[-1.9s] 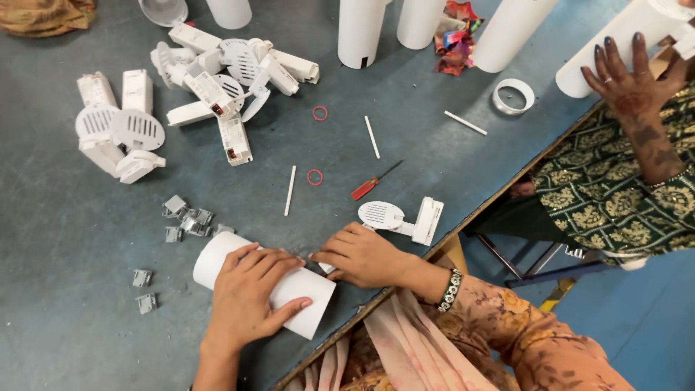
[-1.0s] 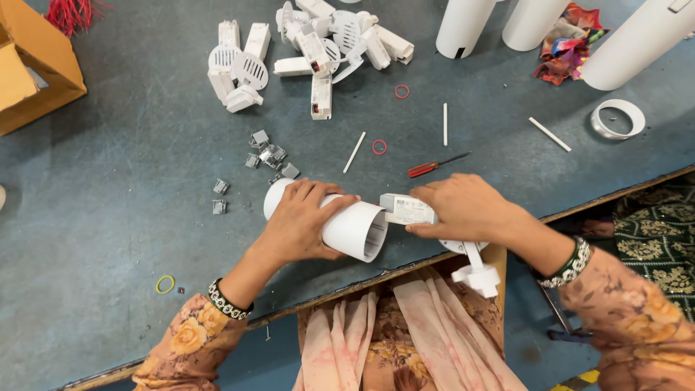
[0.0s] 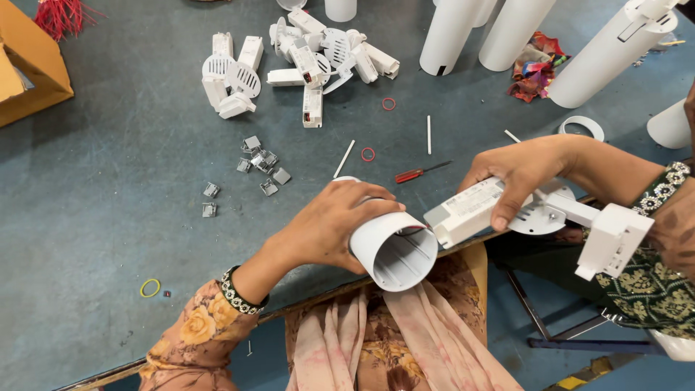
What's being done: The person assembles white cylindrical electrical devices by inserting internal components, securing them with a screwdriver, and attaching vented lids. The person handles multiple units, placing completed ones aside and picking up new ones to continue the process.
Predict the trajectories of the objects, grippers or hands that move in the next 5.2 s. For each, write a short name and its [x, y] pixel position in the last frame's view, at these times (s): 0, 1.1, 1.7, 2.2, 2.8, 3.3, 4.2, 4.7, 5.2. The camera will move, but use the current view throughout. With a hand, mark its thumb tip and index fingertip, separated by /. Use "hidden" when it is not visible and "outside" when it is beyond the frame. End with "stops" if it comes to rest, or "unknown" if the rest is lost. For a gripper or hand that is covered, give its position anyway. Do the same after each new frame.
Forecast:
white cylindrical housing: [380, 234] [378, 212] [401, 213] [382, 203] [400, 177] outside outside outside outside
white driver with vented lid and adapter: [527, 212] [499, 199] [434, 185] [434, 210] [430, 238] outside outside outside [564, 53]
left hand: [367, 270]/[398, 208] [392, 249]/[396, 195] [401, 256]/[399, 173] [381, 237]/[383, 165] [345, 175]/[355, 149] [378, 175]/[376, 161] [382, 202]/[375, 179] [375, 197]/[372, 173] [373, 187]/[370, 169]
right hand: [503, 228]/[480, 223] [473, 212]/[444, 176] [417, 233]/[422, 162] [412, 220]/[409, 165] [407, 212]/[427, 183] outside outside outside outside

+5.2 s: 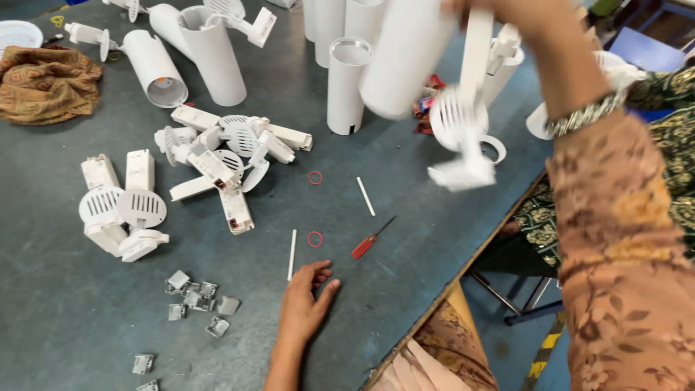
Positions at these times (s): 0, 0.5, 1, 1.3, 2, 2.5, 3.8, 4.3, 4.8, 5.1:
white cylindrical housing: [407, 54] [456, 98] [455, 100] [460, 103] stops
white driver with vented lid and adapter: [460, 114] [489, 157] [474, 162] stops
white cylindrical housing: [347, 87] [347, 87] [347, 87] [347, 87] [337, 92] [356, 193] [354, 296] [316, 356] outside outside
left hand: [336, 282]/[325, 263] [339, 282]/[330, 265] [334, 283]/[327, 267] [331, 284]/[324, 269] [336, 286]/[328, 271] [324, 278]/[308, 266] [332, 359]/[320, 352] outside outside outside
right hand: [445, 34]/[463, 15] [457, 104]/[481, 88] [454, 115]/[485, 72] [409, 108]/[437, 65] [322, 92]/[356, 66] [387, 168]/[357, 162] [378, 272]/[348, 268] [323, 310]/[303, 316] outside/[242, 316] outside/[224, 335]

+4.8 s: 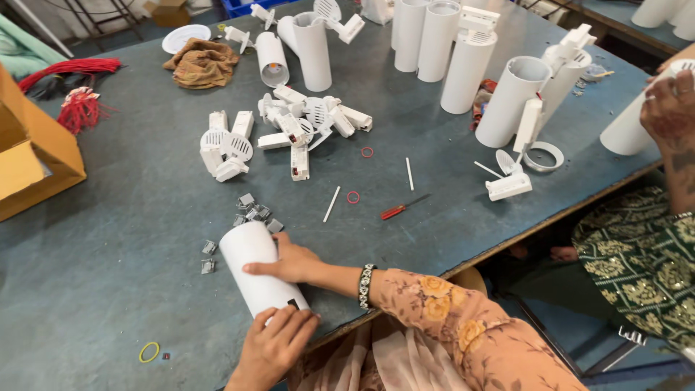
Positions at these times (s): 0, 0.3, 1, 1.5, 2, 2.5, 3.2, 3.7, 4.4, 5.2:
white cylindrical housing: [264, 274] [265, 291] [247, 296] [259, 286] [265, 282] [267, 282] [264, 276] [268, 273] stops
white driver with vented lid and adapter: [237, 148] [237, 148] [237, 148] [237, 148] [237, 148] [230, 150] [287, 109] [395, 224] [405, 231] [383, 238]
left hand: [303, 330]/[314, 315] [280, 296]/[277, 288] [295, 278]/[284, 262] [305, 286]/[302, 286] [317, 269]/[307, 272] [317, 275]/[311, 279] [318, 266]/[312, 264] [324, 263]/[317, 264] [323, 265]/[316, 256] [318, 260]/[314, 255]
right hand: [248, 271]/[279, 236] [258, 293]/[263, 244] [294, 295]/[293, 290] [313, 267]/[311, 266] [356, 232]/[353, 235] [227, 198]/[234, 166] [314, 84]/[311, 99] [438, 216]/[420, 215] [446, 218]/[455, 208] [340, 261]/[338, 240]

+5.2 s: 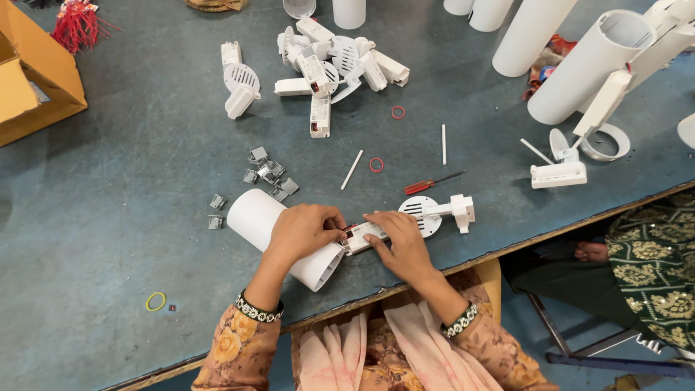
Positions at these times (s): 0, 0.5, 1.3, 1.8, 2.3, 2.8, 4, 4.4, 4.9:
white cylindrical housing: [285, 239] [284, 241] [276, 241] [282, 259] [285, 262] [288, 262] [291, 263] [297, 259] [274, 260]
red-handled screwdriver: [430, 184] [430, 184] [422, 189] [430, 153] [377, 218] [363, 223] [361, 243] [362, 236] [364, 228]
left hand: [343, 234]/[338, 228] [343, 242]/[332, 236] [331, 247]/[323, 240] [339, 259]/[337, 254] [341, 254]/[337, 249] [340, 250]/[340, 249] [344, 256]/[338, 252] [328, 253]/[324, 246] [335, 250]/[325, 243]
right hand: [366, 237]/[366, 215] [387, 215]/[389, 214] [427, 194]/[412, 179] [429, 162]/[432, 134] [386, 219]/[389, 194] [369, 226]/[369, 205] [361, 253]/[361, 252] [358, 233]/[362, 218] [371, 224]/[360, 225]

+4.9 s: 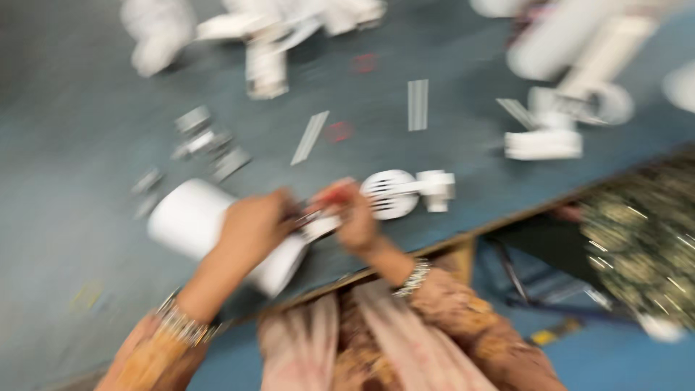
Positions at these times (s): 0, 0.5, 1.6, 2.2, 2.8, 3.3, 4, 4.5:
white cylindrical housing: [226, 237] [242, 233] [241, 229] [239, 224] [242, 224] [242, 225] [239, 219] [252, 204]
red-handled screwdriver: [329, 201] [326, 199] [315, 204] [320, 196] [326, 197] [321, 203] [330, 173] [322, 152]
left hand: [297, 224]/[287, 215] [299, 221]/[300, 217] [303, 220]/[301, 195] [306, 215]/[302, 189] [307, 218]/[305, 192] [306, 219]/[309, 192] [308, 209]/[308, 204] [229, 139]/[220, 119]
right hand: [337, 196]/[325, 196] [337, 202]/[353, 178] [323, 208]/[328, 187] [329, 199]/[339, 171] [333, 199]/[346, 175] [328, 206]/[337, 184] [337, 173]/[326, 162] [353, 207]/[346, 202]

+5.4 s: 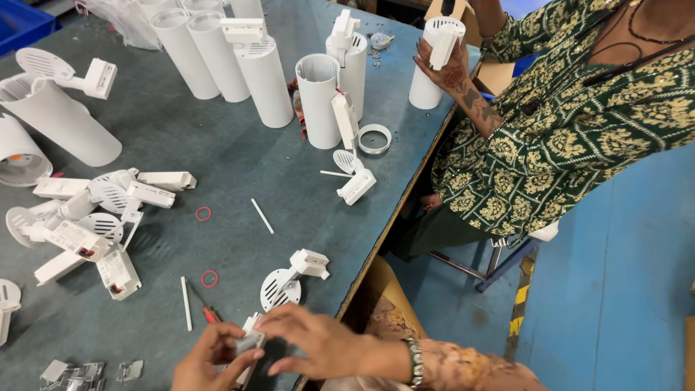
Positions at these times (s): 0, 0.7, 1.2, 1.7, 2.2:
white driver with vented lid and adapter: [280, 291] [285, 288] [284, 290] [281, 312] [288, 305]
small gray terminal cover: [249, 342] [261, 341] [254, 345] [257, 363] [244, 387]
left hand: [249, 357]/[235, 339] [259, 351]/[251, 331] [257, 369]/[236, 334] outside outside
right hand: [275, 370]/[265, 330] [265, 358]/[256, 333] [264, 357]/[242, 340] [266, 370]/[246, 356] [256, 390]/[234, 381]

